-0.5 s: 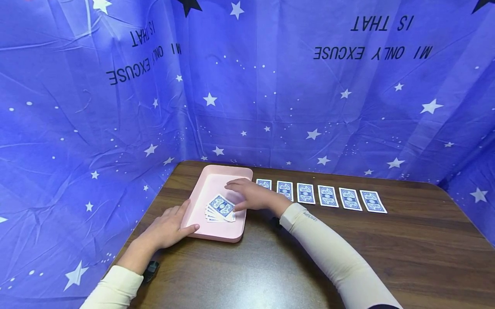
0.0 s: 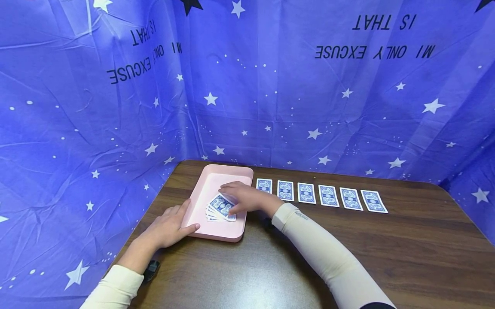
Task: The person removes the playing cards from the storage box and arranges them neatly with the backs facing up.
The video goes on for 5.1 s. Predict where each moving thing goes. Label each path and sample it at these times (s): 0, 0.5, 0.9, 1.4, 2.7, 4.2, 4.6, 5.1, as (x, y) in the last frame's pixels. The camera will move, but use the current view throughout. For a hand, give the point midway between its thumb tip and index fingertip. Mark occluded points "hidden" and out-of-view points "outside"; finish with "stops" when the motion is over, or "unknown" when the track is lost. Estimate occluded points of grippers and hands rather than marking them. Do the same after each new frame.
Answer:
blue-backed playing card: (223, 205) (223, 205) (223, 205) (223, 206) (223, 204) (256, 201) (264, 210) (264, 216)
right hand: (222, 204) (221, 206) (221, 207) (220, 208) (221, 203) (254, 201) (262, 209) (262, 218)

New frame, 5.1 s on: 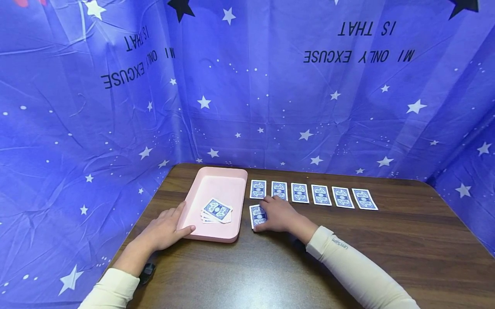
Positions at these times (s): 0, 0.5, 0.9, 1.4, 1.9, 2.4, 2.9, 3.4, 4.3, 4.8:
right hand: (257, 218) (255, 221) (255, 221) (255, 221) (250, 208) (232, 206) (221, 207) (216, 209) stops

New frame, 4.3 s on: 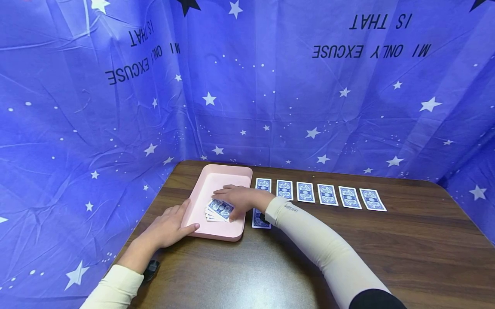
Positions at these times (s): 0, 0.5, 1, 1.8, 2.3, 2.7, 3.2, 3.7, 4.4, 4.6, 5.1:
blue-backed playing card: (221, 208) (222, 208) (224, 208) (224, 208) (224, 204) (228, 201) (244, 198) (265, 202) (285, 211) (287, 214) (288, 217)
right hand: (220, 210) (220, 210) (222, 210) (223, 210) (223, 206) (228, 201) (243, 197) (264, 202) (283, 210) (284, 213) (285, 217)

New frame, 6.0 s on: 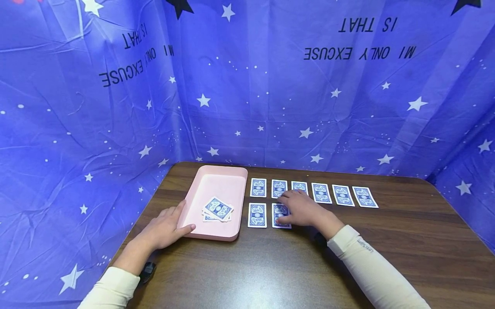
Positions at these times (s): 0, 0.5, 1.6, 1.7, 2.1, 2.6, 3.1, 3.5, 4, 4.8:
blue-backed playing card: (219, 208) (219, 208) (219, 208) (219, 208) (218, 207) (218, 207) (218, 207) (218, 208) (219, 208) (227, 201)
right hand: (277, 212) (261, 203) (222, 203) (221, 204) (218, 209) (215, 210) (215, 210) (215, 211) (215, 211) (223, 201)

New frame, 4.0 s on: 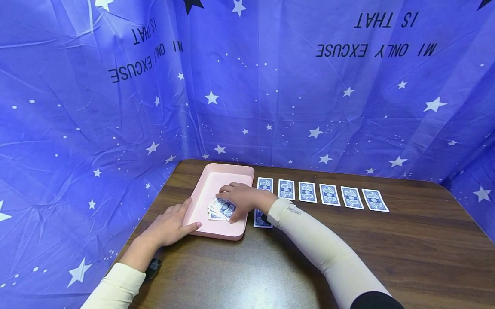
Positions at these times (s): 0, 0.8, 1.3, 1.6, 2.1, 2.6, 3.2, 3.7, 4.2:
blue-backed playing card: (225, 207) (234, 200) (232, 217) (232, 217) (231, 217) (231, 217) (232, 206) (260, 199) (288, 203)
right hand: (221, 210) (229, 200) (231, 204) (227, 215) (229, 219) (228, 219) (229, 207) (256, 200) (285, 205)

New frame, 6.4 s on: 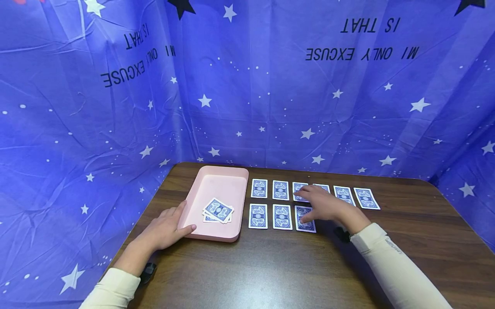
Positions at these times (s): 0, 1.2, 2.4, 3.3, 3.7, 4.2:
right hand: (298, 209) (237, 199) (216, 214) stops

